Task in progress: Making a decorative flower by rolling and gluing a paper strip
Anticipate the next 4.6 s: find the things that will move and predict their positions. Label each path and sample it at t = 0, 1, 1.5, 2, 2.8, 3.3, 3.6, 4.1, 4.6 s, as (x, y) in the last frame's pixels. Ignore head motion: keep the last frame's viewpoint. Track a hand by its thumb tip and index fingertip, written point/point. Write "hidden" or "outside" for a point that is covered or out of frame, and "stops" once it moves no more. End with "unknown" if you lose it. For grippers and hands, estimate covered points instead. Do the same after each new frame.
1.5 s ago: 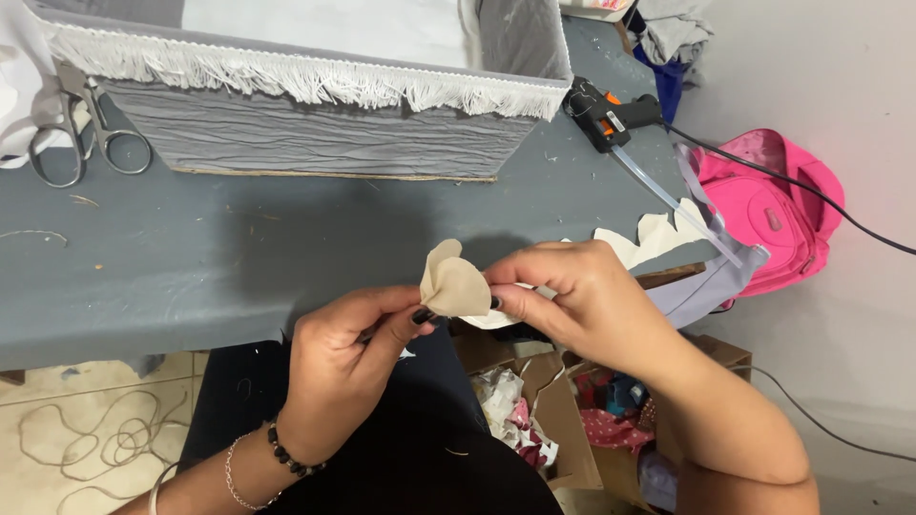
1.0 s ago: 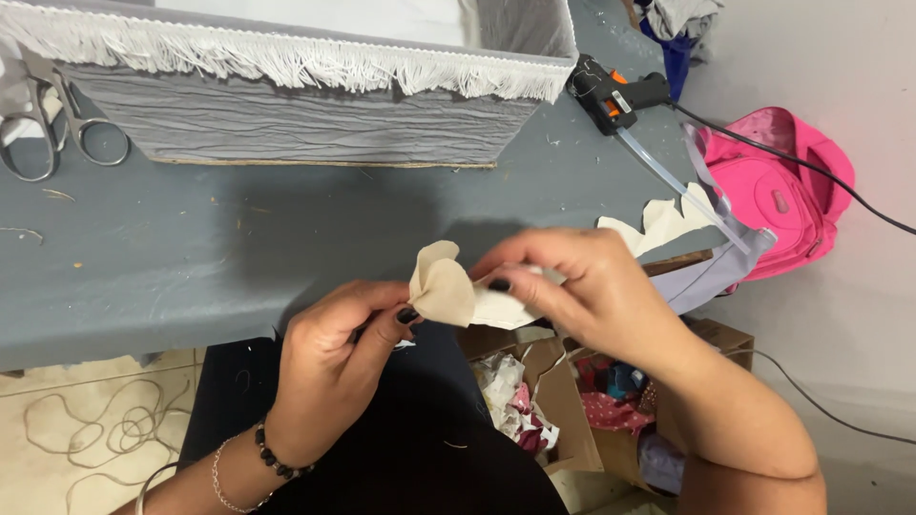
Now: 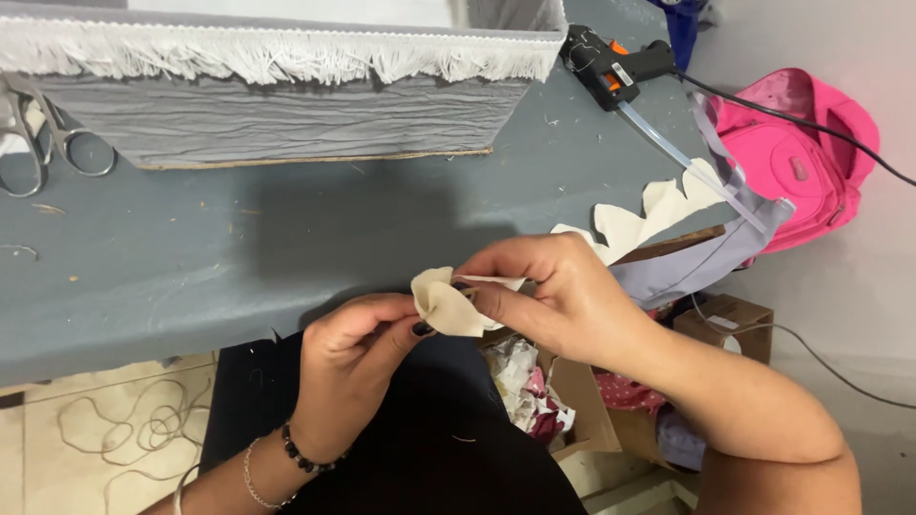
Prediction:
cream paper flower with petal strip on a wooden skewer: (451, 305) (443, 310) (445, 312) (437, 309) (443, 303) (443, 305) (442, 300) (445, 319) (439, 326)
left hand: (421, 323)/(423, 308) (413, 324)/(416, 311) (410, 331)/(407, 320) (412, 325)/(402, 313) (415, 330)/(413, 315) (413, 330)/(416, 315) (409, 328)/(411, 316) (416, 340)/(409, 327) (416, 338)/(417, 308)
right hand: (465, 294)/(451, 288) (484, 312)/(445, 296) (459, 295)/(435, 291) (460, 293)/(421, 287) (434, 329)/(427, 284) (439, 329)/(424, 288) (473, 312)/(448, 282) (449, 307)/(441, 305) (455, 304)/(426, 307)

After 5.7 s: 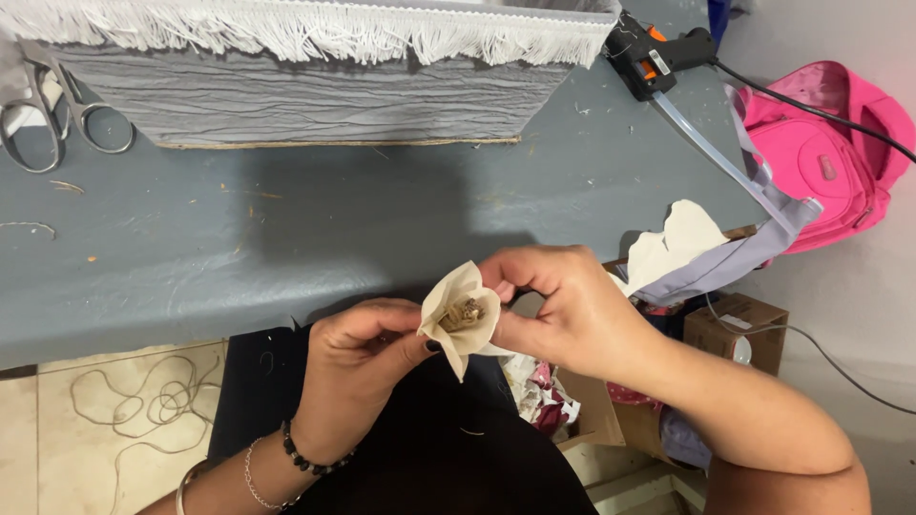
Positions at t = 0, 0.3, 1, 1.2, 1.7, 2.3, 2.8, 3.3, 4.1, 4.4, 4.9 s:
cream paper flower with petal strip on a wooden skewer: (461, 316) (454, 315) (457, 312) (457, 313) (456, 298) (445, 285) (476, 271) (452, 217) (471, 245) (450, 237) (436, 219)
left hand: (436, 340)/(429, 326) (435, 336)/(428, 326) (429, 339)/(437, 319) (428, 338)/(438, 317) (430, 330)/(436, 313) (423, 317)/(428, 328) (438, 326)/(449, 298) (424, 269)/(430, 250) (436, 284)/(443, 273) (436, 280)/(432, 266) (431, 265)/(441, 256)
right hand: (474, 317)/(470, 304) (479, 320)/(464, 306) (457, 337)/(464, 303) (457, 336)/(465, 307) (464, 334)/(458, 284) (499, 326)/(490, 281) (577, 384)/(545, 324) (710, 187)/(698, 167) (502, 200)/(507, 207) (469, 208)/(482, 190) (465, 257)/(457, 239)

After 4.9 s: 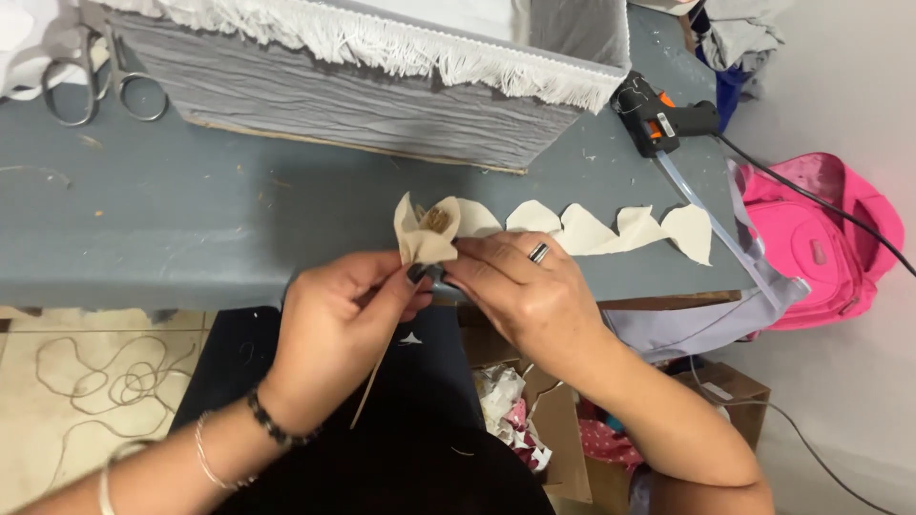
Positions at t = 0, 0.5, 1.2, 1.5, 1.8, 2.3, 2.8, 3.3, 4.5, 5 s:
cream paper flower with petal strip on a wooden skewer: (431, 232) (439, 236) (431, 242) (428, 241) (418, 232) (412, 210) (395, 215) (408, 227) (532, 223) (522, 218)
black and orange hot glue gun: (654, 117) (654, 117) (654, 117) (654, 117) (654, 117) (654, 117) (677, 114) (691, 238) (658, 288) (618, 291)
left hand: (418, 275)/(430, 269) (413, 264)/(418, 288) (413, 272)/(407, 287) (369, 288)/(377, 273) (403, 274)/(423, 272) (392, 290)/(418, 266) (383, 287)/(402, 265) (396, 301)/(414, 278) (534, 293)/(541, 268) (528, 287)/(533, 267)
right hand: (452, 272)/(447, 253) (441, 307)/(453, 279) (423, 407)/(409, 411) (427, 392)/(424, 397) (438, 389)/(431, 389) (723, 179)/(699, 139) (714, 155)/(709, 99) (676, 281)/(686, 243) (661, 323)/(636, 338) (617, 318)/(620, 340)

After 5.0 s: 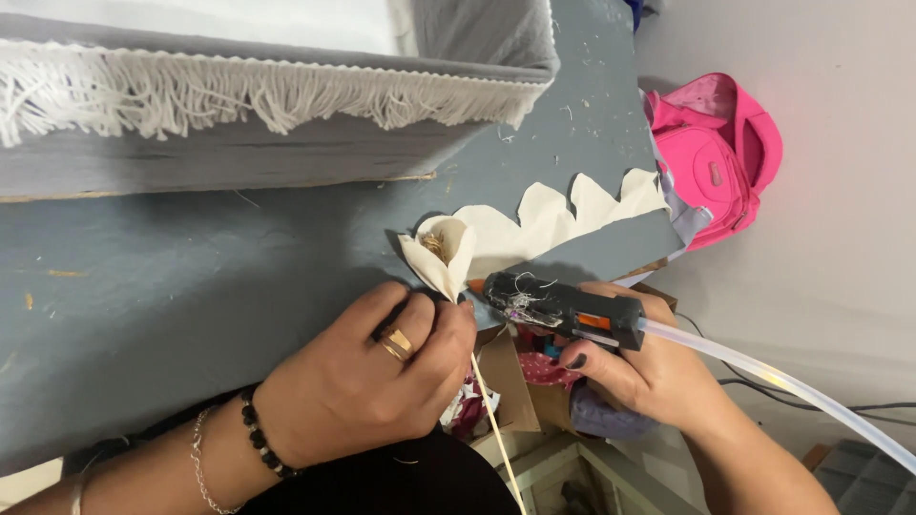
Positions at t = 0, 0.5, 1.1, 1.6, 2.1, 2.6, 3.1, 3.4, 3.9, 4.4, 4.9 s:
cream paper flower with petal strip on a wooden skewer: (445, 253) (446, 254) (442, 257) (425, 264) (402, 276) (368, 270) (292, 307) (247, 348) (283, 309) (359, 333) (318, 357)
black and orange hot glue gun: (565, 310) (558, 311) (580, 305) (584, 302) (587, 300) (713, 175) (567, 93) stops
left hand: (466, 346)/(468, 313) (463, 346)/(469, 310) (453, 351)/(464, 313) (450, 377)/(450, 324) (432, 386)/(422, 337) (370, 383)/(393, 339) (273, 415)/(306, 369) (262, 461)/(296, 419) (265, 491)/(294, 419) (263, 462)/(314, 413) (257, 485)/(299, 418)
right hand: (569, 348)/(569, 353) (558, 347)/(565, 335) (580, 338)/(574, 329) (584, 336)/(568, 329) (587, 333)/(571, 330) (695, 226)/(722, 177) (608, 111)/(603, 34) (575, 292)/(574, 284) outside (481, 392)/(442, 350) (415, 356)/(373, 340)

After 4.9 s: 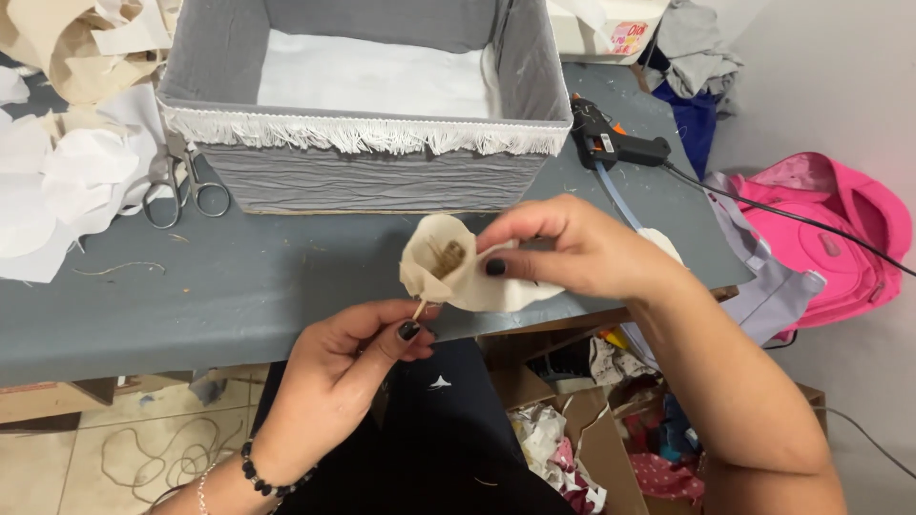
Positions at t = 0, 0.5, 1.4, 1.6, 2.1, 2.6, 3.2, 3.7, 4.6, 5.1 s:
cream paper flower with petal strip on a wooden skewer: (444, 262) (448, 279) (447, 292) (450, 297) (448, 304) (448, 306) (452, 314) (448, 324) (433, 333) (434, 352)
left hand: (407, 327)/(429, 310) (419, 336)/(425, 325) (430, 350)/(429, 338) (432, 352)/(432, 343) (434, 353)/(439, 346) (427, 355)/(421, 312) (424, 356)/(423, 336) (422, 354)/(429, 334) (409, 362)/(412, 347) (410, 372)/(409, 368)
right hand: (496, 265)/(473, 256) (482, 281)/(470, 268) (467, 305)/(452, 297) (469, 297)/(454, 298) (468, 293)/(446, 297) (468, 308)/(434, 296) (457, 360)/(417, 279) (449, 350)/(413, 296) (465, 327)/(450, 322) (455, 331)/(460, 346)

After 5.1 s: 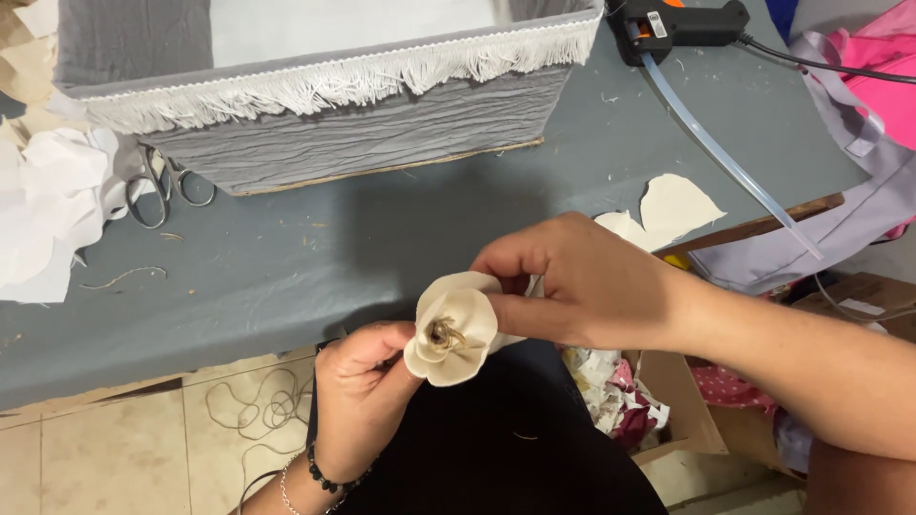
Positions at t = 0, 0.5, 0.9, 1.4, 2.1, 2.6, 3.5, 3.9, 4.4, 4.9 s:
cream paper flower with petal strip on a wooden skewer: (454, 330) (452, 348) (453, 345) (443, 340) (449, 353) (448, 370) (438, 344) (483, 338) (505, 228) (481, 249)
left hand: (433, 350)/(432, 345) (435, 347)/(433, 338) (435, 350)/(437, 349) (429, 350)/(430, 353) (436, 356)/(428, 356) (438, 361)/(429, 344) (445, 358)/(448, 356) (472, 358)/(476, 343) (501, 281)/(498, 267) (479, 288)/(484, 289)
right hand: (469, 313)/(479, 327) (475, 309)/(459, 321) (483, 295)/(450, 314) (480, 333)/(471, 328) (460, 321)/(457, 337) (470, 343)/(442, 336) (491, 339)/(462, 308) (554, 371)/(539, 334) (634, 220)/(624, 184) (729, 137)/(730, 104)

